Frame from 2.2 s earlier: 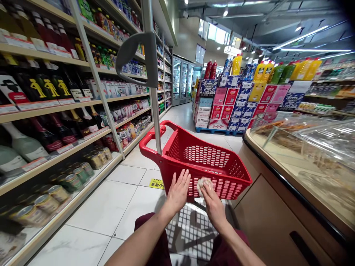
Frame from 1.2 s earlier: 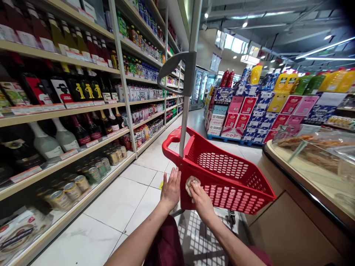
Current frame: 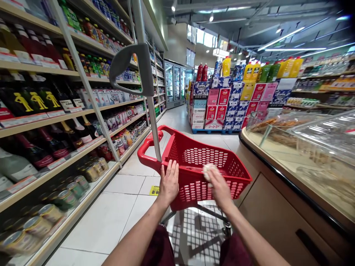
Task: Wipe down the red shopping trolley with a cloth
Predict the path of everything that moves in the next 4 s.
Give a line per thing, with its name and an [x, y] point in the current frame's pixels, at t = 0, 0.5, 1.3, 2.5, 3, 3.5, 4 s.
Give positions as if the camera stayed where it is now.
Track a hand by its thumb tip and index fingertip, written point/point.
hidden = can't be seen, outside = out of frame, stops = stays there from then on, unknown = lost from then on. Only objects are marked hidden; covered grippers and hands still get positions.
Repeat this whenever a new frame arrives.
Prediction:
red shopping trolley: [195, 167] [195, 165] [197, 162] [195, 161] [193, 162] [190, 159] [187, 158]
white cloth: [209, 171] [245, 172] [212, 164] [203, 130] [213, 156] [209, 153] [192, 151]
left hand: [176, 179]/[179, 164] [185, 178]/[188, 165] [188, 178]/[192, 165] [192, 172]/[190, 163] [192, 157]/[190, 148] [195, 160]/[194, 152] [181, 157]/[180, 148]
right hand: [213, 182]/[204, 170] [240, 181]/[234, 168] [220, 173]/[211, 162] [205, 145]/[196, 135] [218, 165]/[205, 156] [210, 162]/[201, 154] [199, 162]/[190, 154]

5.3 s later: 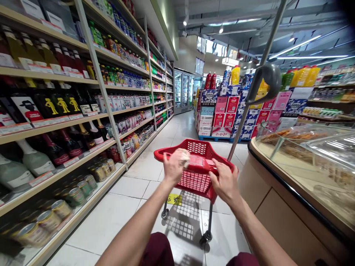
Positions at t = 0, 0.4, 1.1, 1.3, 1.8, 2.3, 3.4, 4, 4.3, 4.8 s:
white cloth: [185, 158] [188, 161] [159, 158] [180, 163] [176, 156] [177, 149] [179, 152] [215, 166] [219, 166] [200, 154]
left hand: [185, 161]/[187, 155] [183, 163]/[185, 156] [164, 159]/[167, 154] [180, 166]/[182, 156] [177, 158]/[179, 153] [177, 150]/[179, 145] [184, 157]/[190, 150] [207, 167]/[214, 162] [211, 165]/[218, 161] [208, 160]/[214, 157]
right hand: [213, 172]/[213, 160] [212, 171]/[210, 162] [225, 171]/[221, 166] [224, 172]/[221, 166] [225, 174]/[219, 166] [224, 173]/[219, 166] [222, 172]/[222, 160] [231, 170]/[235, 157] [234, 171]/[236, 159] [243, 172]/[243, 159]

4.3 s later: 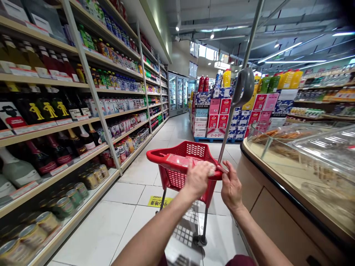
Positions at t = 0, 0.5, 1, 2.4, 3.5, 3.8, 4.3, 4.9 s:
red shopping trolley: [187, 168] [189, 168] [188, 167] [192, 169] [190, 169] [197, 172] [195, 168] [188, 170]
white cloth: [210, 168] [191, 157] [199, 164] [185, 157] [171, 153] [190, 168] [202, 180] [208, 176]
left hand: [202, 168]/[208, 163] [199, 163]/[205, 160] [192, 166]/[198, 161] [184, 160]/[189, 156] [167, 155]/[173, 152] [187, 171]/[194, 166] [197, 187]/[205, 181] [201, 180]/[210, 174]
right hand: [224, 173]/[226, 160] [232, 173]/[233, 161] [212, 169]/[213, 156] [209, 169]/[211, 156] [210, 175]/[210, 162] [230, 166]/[228, 160] [224, 176]/[219, 174] [234, 181]/[230, 183]

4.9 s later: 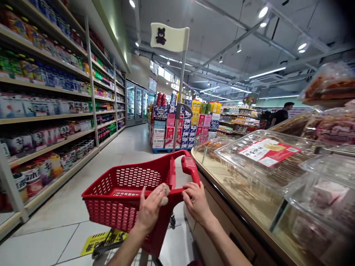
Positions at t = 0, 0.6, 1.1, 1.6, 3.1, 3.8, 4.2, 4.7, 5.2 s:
red shopping trolley: [141, 192] [153, 205] [155, 207] [152, 206] [151, 203] [148, 201] [148, 202] [151, 202] [150, 202]
white cloth: [164, 194] [141, 207] [129, 216] [96, 217] [151, 203] [175, 196] [186, 192] [209, 181] [197, 189]
left hand: [156, 199]/[165, 191] [139, 214]/[147, 201] [119, 224]/[128, 212] [101, 226]/[112, 207] [147, 207]/[155, 194] [177, 202]/[175, 186] [151, 215]/[154, 198] [152, 220]/[157, 200] [151, 220]/[153, 201]
right hand: [185, 193]/[181, 196] [178, 205]/[177, 198] [178, 210]/[174, 204] [179, 207]/[175, 201] [189, 197]/[185, 188] [179, 202]/[175, 189] [194, 193]/[187, 189] [206, 190]/[201, 182] [202, 207]/[195, 200]

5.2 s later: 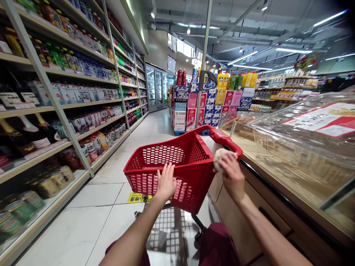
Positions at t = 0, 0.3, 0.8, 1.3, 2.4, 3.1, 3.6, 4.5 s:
red shopping trolley: [173, 167] [175, 168] [176, 169] [177, 170] [181, 172] [181, 174] [181, 176] [179, 171]
white cloth: [220, 158] [215, 167] [215, 169] [210, 179] [175, 188] [148, 189] [137, 199] [171, 178]
left hand: [174, 181]/[175, 167] [164, 181]/[166, 167] [157, 186]/[161, 170] [157, 186]/[162, 171] [145, 189]/[147, 173] [126, 194]/[131, 177] [123, 194]/[131, 179] [153, 188]/[158, 172]
right hand: [225, 174]/[218, 168] [218, 183]/[209, 178] [218, 184]/[210, 178] [220, 181]/[210, 175] [177, 194]/[170, 191] [150, 197]/[144, 196] [137, 204]/[132, 204] [174, 193]/[168, 189]

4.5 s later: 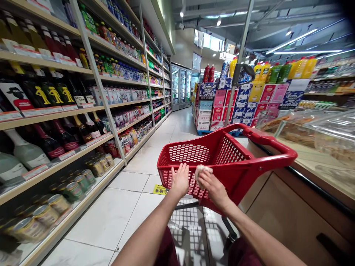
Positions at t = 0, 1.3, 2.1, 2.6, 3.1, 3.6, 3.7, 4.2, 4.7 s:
white cloth: [201, 174] [238, 176] [288, 153] [274, 144] [258, 160] [236, 165] [241, 164] [277, 159] [243, 165]
left hand: [183, 180]/[187, 165] [203, 178]/[208, 162] [202, 177]/[207, 161] [202, 178]/[207, 162] [201, 182]/[207, 165] [206, 185]/[211, 167] [206, 185]/[211, 167] [208, 189]/[212, 169] [209, 190]/[213, 170]
right hand: [205, 188]/[199, 183] [245, 185]/[234, 179] [289, 167]/[278, 157] [287, 149]/[271, 145] [259, 165]/[250, 158] [249, 174]/[236, 166] [251, 172]/[240, 165] [270, 171]/[259, 161] [253, 173]/[241, 164]

